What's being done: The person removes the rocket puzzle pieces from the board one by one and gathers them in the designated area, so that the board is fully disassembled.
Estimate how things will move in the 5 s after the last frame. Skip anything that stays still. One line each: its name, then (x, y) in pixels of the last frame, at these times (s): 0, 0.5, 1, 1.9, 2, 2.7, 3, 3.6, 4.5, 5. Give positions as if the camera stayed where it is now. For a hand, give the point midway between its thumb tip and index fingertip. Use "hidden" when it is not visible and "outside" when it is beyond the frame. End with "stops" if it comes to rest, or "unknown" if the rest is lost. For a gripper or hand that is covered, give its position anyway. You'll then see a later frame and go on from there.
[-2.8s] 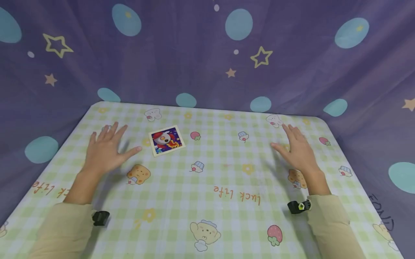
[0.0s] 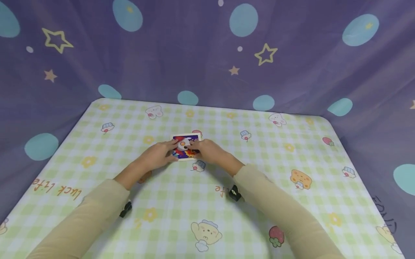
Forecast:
wooden puzzle board: (186, 146) (200, 159) (209, 169) (210, 175) stops
purple corner puzzle piece: (195, 137) (209, 149) (218, 158) (219, 163) stops
red, white and purple edge puzzle piece: (186, 139) (201, 151) (209, 159) (210, 165) stops
red and blue corner puzzle piece: (178, 139) (192, 150) (200, 158) (200, 163) stops
left hand: (174, 151) (188, 163) (196, 174) (198, 179) (200, 178) (209, 182) stops
right hand: (185, 151) (201, 165) (209, 175) (213, 179) (215, 177) (214, 166) stops

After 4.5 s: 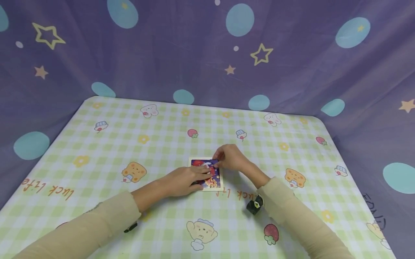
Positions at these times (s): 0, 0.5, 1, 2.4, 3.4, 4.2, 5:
purple corner puzzle piece: (215, 163) (215, 162) (215, 162) (215, 163) (244, 160) (257, 160) (261, 162)
right hand: (209, 163) (209, 162) (209, 162) (211, 161) (242, 156) (253, 155) (257, 158)

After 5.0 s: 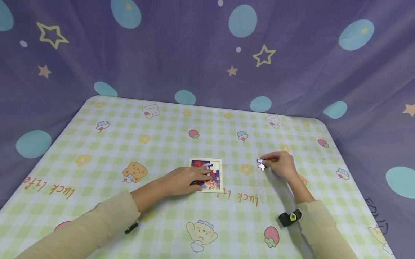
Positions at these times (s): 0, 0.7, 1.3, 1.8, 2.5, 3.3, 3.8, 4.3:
right hand: (258, 160) (259, 161) (257, 160) (226, 157) (204, 163) (202, 162) (201, 162) (209, 159)

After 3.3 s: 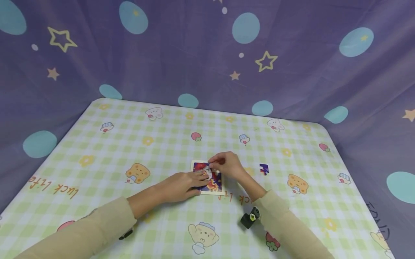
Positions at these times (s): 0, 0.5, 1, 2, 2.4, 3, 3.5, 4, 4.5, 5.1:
red, white and purple edge puzzle piece: (208, 166) (208, 166) (214, 165) (245, 164) (249, 167) stops
right hand: (204, 164) (203, 164) (211, 161) (243, 161) (246, 164) (246, 164) (240, 162) (216, 165) (201, 168) (200, 167)

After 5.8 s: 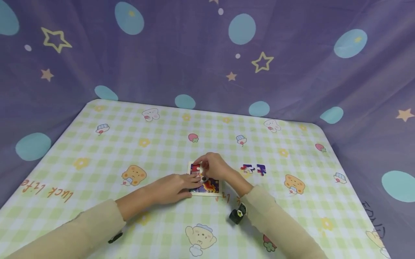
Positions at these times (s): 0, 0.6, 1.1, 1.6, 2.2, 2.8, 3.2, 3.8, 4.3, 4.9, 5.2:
red and blue corner puzzle piece: (195, 168) (195, 168) (195, 168) (195, 168) (203, 163) (226, 164) (232, 166) (232, 165) (234, 165) hidden hidden
left hand: (193, 189) (193, 190) (193, 190) (193, 190) (193, 190) (193, 190) (193, 190) (193, 190) (195, 190) (203, 194) (203, 198)
right hand: (194, 168) (191, 166) (190, 164) (190, 165) (198, 160) (221, 161) (227, 162) (227, 162) (227, 162) (215, 168) (210, 174)

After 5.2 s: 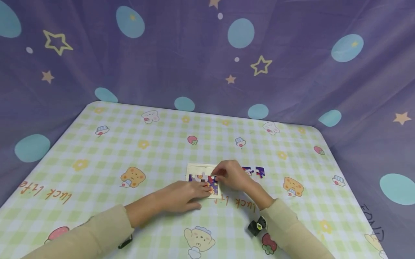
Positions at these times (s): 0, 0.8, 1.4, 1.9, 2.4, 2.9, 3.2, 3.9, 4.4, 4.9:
red and purple edge puzzle piece: (213, 180) (212, 179) (215, 180) (228, 183) (249, 184) (261, 183) stops
left hand: (202, 200) (202, 200) (202, 200) (202, 199) (202, 200) (202, 199) (202, 199) (202, 195) (194, 196) (193, 196)
right hand: (209, 176) (206, 177) (209, 177) (224, 179) (243, 181) (258, 179) (258, 178) (259, 177) (241, 176) (221, 176)

